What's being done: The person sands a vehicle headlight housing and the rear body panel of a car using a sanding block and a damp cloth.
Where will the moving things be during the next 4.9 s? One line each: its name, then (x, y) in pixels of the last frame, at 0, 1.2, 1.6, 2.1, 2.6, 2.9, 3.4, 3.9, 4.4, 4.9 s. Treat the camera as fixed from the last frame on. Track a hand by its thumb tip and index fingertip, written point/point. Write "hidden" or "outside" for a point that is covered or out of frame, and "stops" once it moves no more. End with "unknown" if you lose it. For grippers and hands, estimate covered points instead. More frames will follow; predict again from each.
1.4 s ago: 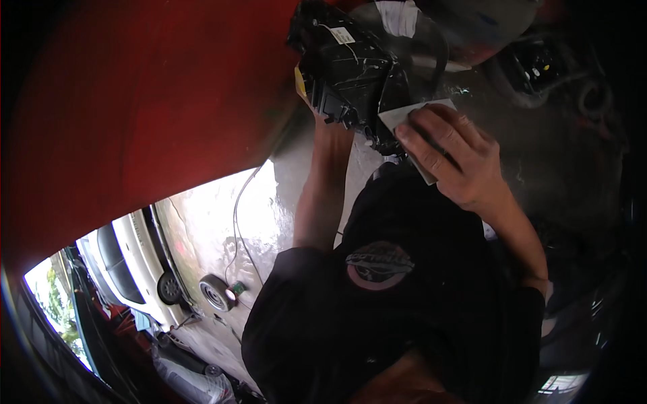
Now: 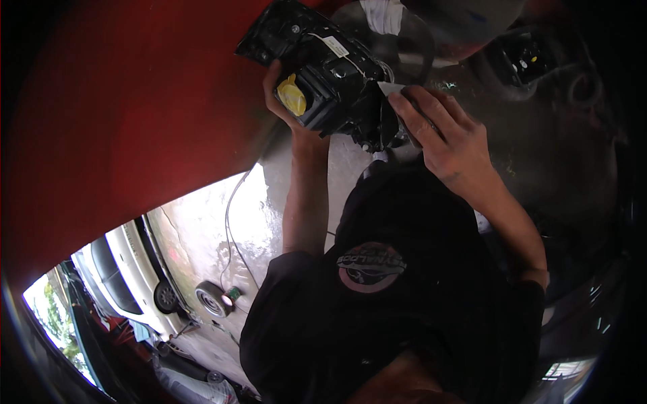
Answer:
black headlight housing with yellow cap: (323, 79) (320, 85) (325, 91) (321, 93) (340, 94) (327, 107) (349, 106) (353, 112) (357, 111) (342, 116)
gray sandpaper sheet: (406, 109) (393, 125) (395, 119) (404, 115) (423, 76) (393, 108) (408, 51) (422, 63) (415, 68) (397, 50)
left hand: (338, 84)/(270, 62) (296, 94)/(277, 65) (315, 94)/(282, 73) (263, 92)/(293, 58) (298, 86)/(326, 54) (305, 75)/(341, 64) (319, 72)/(375, 70) (312, 75)/(349, 62) (323, 78)/(353, 68) (330, 76)/(370, 73)
right hand: (414, 124)/(393, 93) (407, 136)/(389, 108) (418, 134)/(387, 105) (424, 136)/(397, 92) (419, 68)/(404, 32) (406, 126)/(385, 103) (417, 82)/(394, 48) (422, 97)/(405, 64) (417, 103)/(392, 72) (403, 90)/(380, 53)

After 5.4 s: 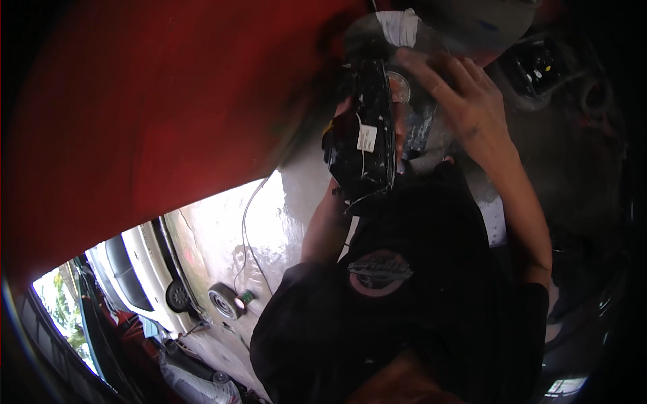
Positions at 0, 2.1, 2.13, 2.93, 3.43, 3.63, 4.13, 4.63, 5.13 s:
black headlight housing with yellow cap: (362, 136) (366, 123) (365, 121) (519, 97) (605, 111) hidden (586, 74) (549, 51) (543, 48)
gray sandpaper sheet: (425, 69) (431, 177) (432, 175) (516, 146) (571, 144) (576, 140) (555, 180) (521, 202) (532, 187)
left hand: (349, 94)/(401, 95) (336, 96)/(362, 78) (336, 95)/(362, 77) (436, 74)/(450, 72) (556, 87)/(550, 74) (572, 102)/(568, 86) (558, 68)/(550, 57) (544, 45)/(535, 35) (539, 43)/(531, 34)
right hand: (427, 88)/(405, 46) (431, 193)/(383, 188) (433, 190)/(387, 180) (523, 146)/(523, 136) (575, 135)/(569, 127) (578, 126)/(573, 124) (554, 176)/(551, 182) (526, 203)/(524, 207) (536, 189)/(533, 193)

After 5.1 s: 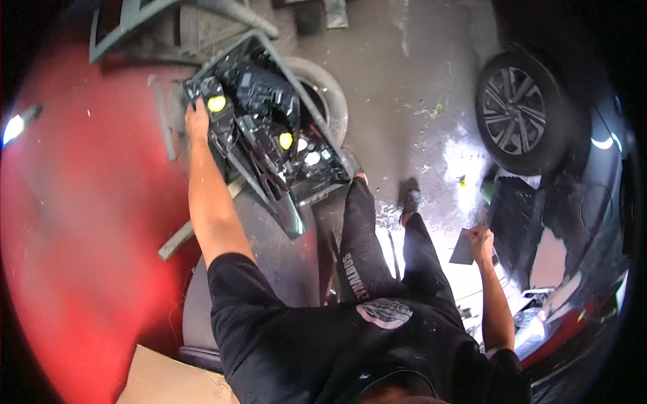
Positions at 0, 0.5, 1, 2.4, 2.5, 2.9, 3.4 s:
gray sandpaper sheet: (464, 247) (462, 262) (431, 290) hidden hidden hidden hidden
left hand: (204, 96)/(193, 102) (415, 254)/(422, 239) outside outside (480, 388)/(481, 384) unknown
right hand: (469, 234)/(471, 234) (471, 258)/(475, 248) (438, 287)/(439, 284) (396, 290)/(391, 286) (407, 286)/(401, 284) (431, 289)/(431, 286) (467, 295)/(467, 291)

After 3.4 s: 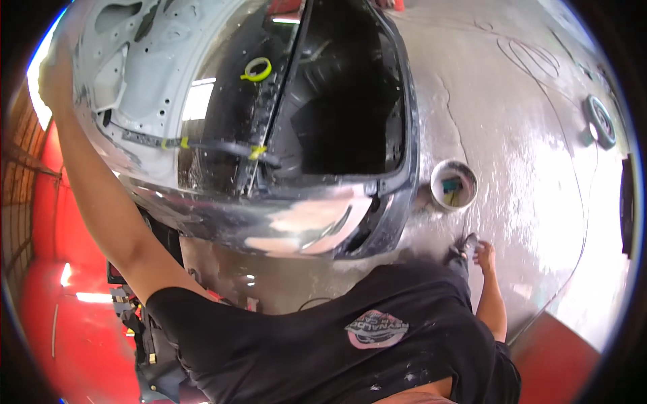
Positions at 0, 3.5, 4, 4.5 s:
white trunk lid with pink filler patches: (131, 56) hidden hidden (339, 82)
right hand: (475, 247)/(477, 239) (385, 218)/(365, 207) (433, 175)/(419, 175) (432, 35)/(418, 16)

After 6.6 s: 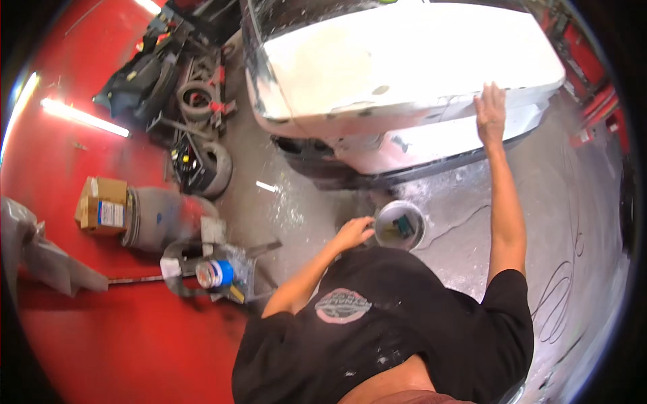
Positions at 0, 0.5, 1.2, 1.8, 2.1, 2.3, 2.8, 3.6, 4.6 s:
yellow-green cloth: (392, 231) (392, 231) (392, 231) (390, 225) (389, 222) (393, 216) (403, 212) (407, 215) (395, 205)
teal and black sanding block: (403, 225) (403, 225) (403, 225) (398, 227) (400, 233) (402, 234) (410, 219) (415, 226) (407, 210)
left hand: (374, 231)/(375, 220) (336, 154)/(343, 146) (362, 237)/(365, 236) (388, 232)/(389, 226) (390, 219)/(389, 217) (392, 218)/(396, 211) (408, 219)/(410, 211) (419, 214)/(418, 209) (405, 197)/(413, 194)
right hand: (477, 98)/(486, 83) (445, 225)/(451, 225) (368, 249)/(376, 243) (394, 231)/(405, 222) (400, 228)/(405, 233) (401, 230)/(410, 233) (402, 225)/(418, 222) (410, 227)/(422, 219) (402, 218)/(415, 207)

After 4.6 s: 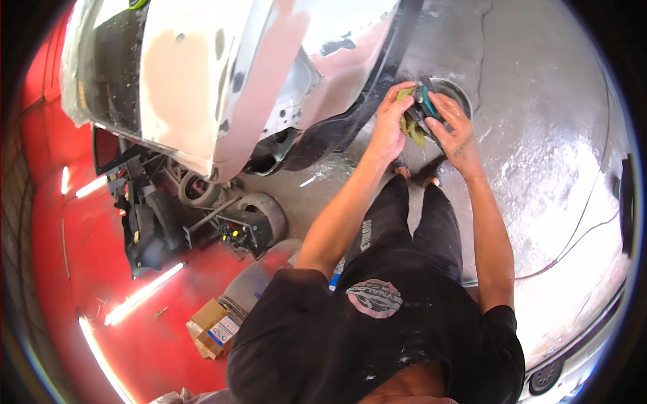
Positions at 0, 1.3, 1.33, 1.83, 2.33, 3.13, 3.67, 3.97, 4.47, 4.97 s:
yellow-green cloth: (409, 115) (438, 119) (440, 119) (387, 94) (317, 78) (311, 105) (177, 72) stops
teal and black sanding block: (427, 109) (466, 131) (466, 131) (484, 138) (480, 176) (425, 129) (358, 87) (350, 97) (352, 104) (342, 102)
left hand: (409, 99)/(413, 86) (458, 117)/(447, 92) (459, 118)/(449, 94) (402, 92)/(389, 76) (333, 100)/(337, 85) (312, 127)/(323, 118) (197, 86)/(187, 66) (195, 86)/(186, 65) stops
right hand: (430, 123)/(430, 96) (455, 132)/(458, 106) (455, 132)/(458, 107) (482, 130)/(482, 116) (479, 164)/(478, 156) (425, 137)/(430, 117) (355, 98)/(352, 75) (355, 104)/(334, 72) (350, 115)/(352, 93) (338, 111)/(341, 93)

